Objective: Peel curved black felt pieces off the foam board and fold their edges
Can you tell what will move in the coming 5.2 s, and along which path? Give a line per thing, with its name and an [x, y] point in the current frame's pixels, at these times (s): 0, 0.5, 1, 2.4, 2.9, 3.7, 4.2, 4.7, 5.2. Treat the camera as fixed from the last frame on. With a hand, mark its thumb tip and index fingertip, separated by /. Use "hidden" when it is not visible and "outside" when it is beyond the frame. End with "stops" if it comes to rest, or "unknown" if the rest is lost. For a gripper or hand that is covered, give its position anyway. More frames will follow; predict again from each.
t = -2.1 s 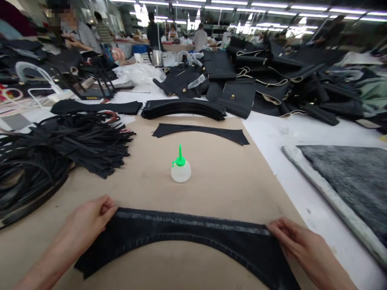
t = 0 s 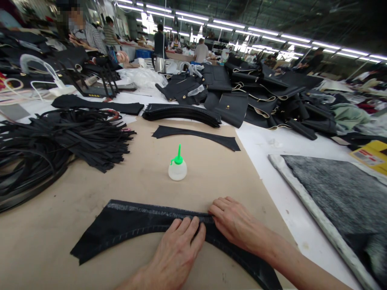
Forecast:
curved black felt piece: [183, 221] [184, 221] [184, 221] [185, 223] [179, 222] [170, 220] stops
left hand: [193, 242]/[205, 227] [194, 242]/[206, 226] [191, 243]/[206, 226] [182, 239]/[188, 220] [167, 235]/[176, 219] [164, 239]/[173, 220] stops
right hand: [217, 216]/[215, 221] [217, 216]/[217, 225] [218, 222]/[214, 227] [223, 230]/[208, 218] [194, 217]/[188, 217] [174, 211]/[171, 217] [172, 212]/[171, 218] [170, 212]/[170, 221] [169, 212]/[169, 221]

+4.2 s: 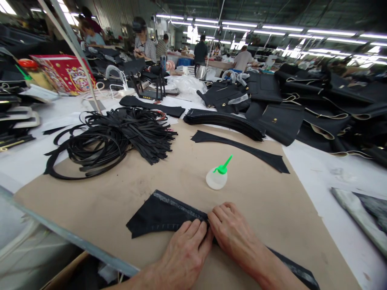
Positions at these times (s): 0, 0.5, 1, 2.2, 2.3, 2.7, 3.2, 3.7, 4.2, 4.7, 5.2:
curved black felt piece: [212, 229] [211, 228] [211, 228] [216, 231] [215, 232] [218, 234] [212, 232] [208, 232] [210, 229] stops
left hand: [205, 250]/[214, 231] [204, 250]/[214, 230] [206, 250]/[213, 231] [199, 229]/[207, 219] [195, 228]/[204, 218] [181, 217]/[189, 212] [157, 193]/[163, 191] [154, 196]/[159, 195] [159, 192]/[164, 195] [160, 195]/[162, 199] [145, 194]/[157, 192]
right hand: [213, 222]/[212, 227] [213, 221]/[213, 231] [213, 221]/[212, 231] [226, 235]/[210, 224] [229, 235]/[210, 223] [238, 240]/[219, 230] [189, 210]/[186, 204] [179, 204]/[177, 204] [182, 203]/[174, 201] [179, 203]/[175, 207] [178, 209]/[173, 206]

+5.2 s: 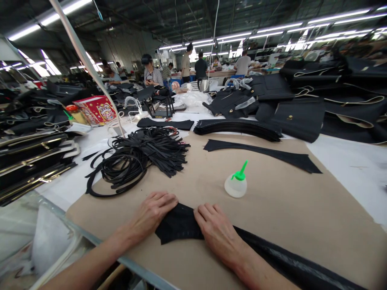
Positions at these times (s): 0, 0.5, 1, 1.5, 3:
curved black felt piece: [236, 238] [235, 238] [239, 239] [240, 238] [269, 249]
left hand: [168, 207]/[179, 204] [185, 217]/[199, 211] [188, 221]/[203, 217] [196, 223]/[214, 221] [239, 241]/[258, 241]
right hand: [201, 220]/[196, 217] [208, 220]/[203, 217] [228, 232]/[223, 227] [241, 236]/[237, 235] [302, 262]/[287, 250]

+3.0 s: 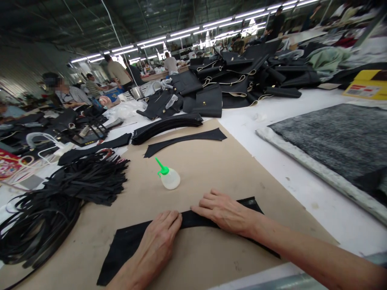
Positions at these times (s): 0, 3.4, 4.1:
curved black felt piece: [186, 219] [205, 221] [195, 223]
right hand: [203, 215]/[196, 212] [265, 212]/[255, 205] [271, 205]/[257, 202]

